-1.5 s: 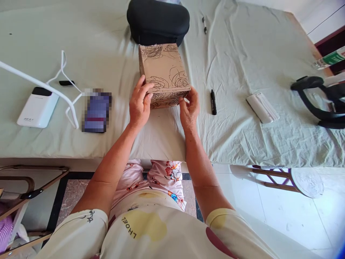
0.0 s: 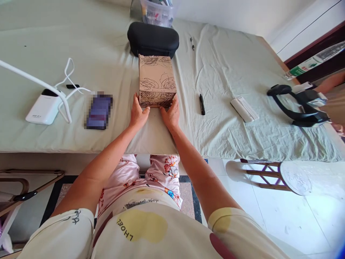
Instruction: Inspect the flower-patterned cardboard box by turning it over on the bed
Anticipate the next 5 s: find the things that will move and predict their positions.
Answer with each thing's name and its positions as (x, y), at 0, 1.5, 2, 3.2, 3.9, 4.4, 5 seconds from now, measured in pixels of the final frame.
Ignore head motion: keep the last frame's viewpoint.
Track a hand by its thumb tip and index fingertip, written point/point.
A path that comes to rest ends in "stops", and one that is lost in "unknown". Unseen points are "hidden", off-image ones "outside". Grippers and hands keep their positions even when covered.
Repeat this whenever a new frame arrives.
black marker pen: (202, 104) (202, 104) hidden (204, 89) (159, 103) (167, 100) (172, 99)
left hand: (151, 105)/(138, 91) (147, 93)/(143, 81) (153, 99)/(142, 80) (151, 103)/(138, 83) (151, 102)/(138, 82) (154, 100)/(138, 83) (154, 101)/(139, 85)
right hand: (161, 107)/(173, 93) (166, 108)/(167, 100) (193, 104)/(195, 96) (199, 90)/(204, 82) (155, 112)/(155, 108) (163, 107)/(160, 107) (166, 103)/(164, 106)

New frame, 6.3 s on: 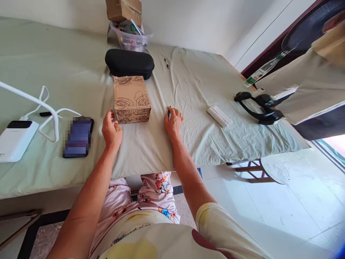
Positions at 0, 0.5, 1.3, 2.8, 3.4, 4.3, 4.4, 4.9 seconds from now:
smartphone: (78, 137) (79, 138) (97, 137) (76, 136) (78, 140) stops
left hand: (116, 124)/(112, 111) (73, 143)/(55, 140) (108, 149)/(84, 144) (87, 144)/(64, 141) (121, 125)/(116, 114) (128, 123)/(113, 110) (129, 124)/(118, 113) (134, 126)/(122, 117)
right hand: (167, 116)/(166, 108) (156, 119)/(152, 115) (143, 133)/(145, 133) (147, 122)/(150, 124) (148, 119)/(156, 100) (144, 122)/(148, 122) (144, 123)/(147, 124) (142, 126)/(146, 125)

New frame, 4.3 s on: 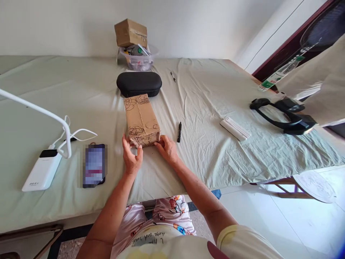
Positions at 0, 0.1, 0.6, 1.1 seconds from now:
left hand: (139, 146)/(125, 135) (140, 146)/(129, 136) stops

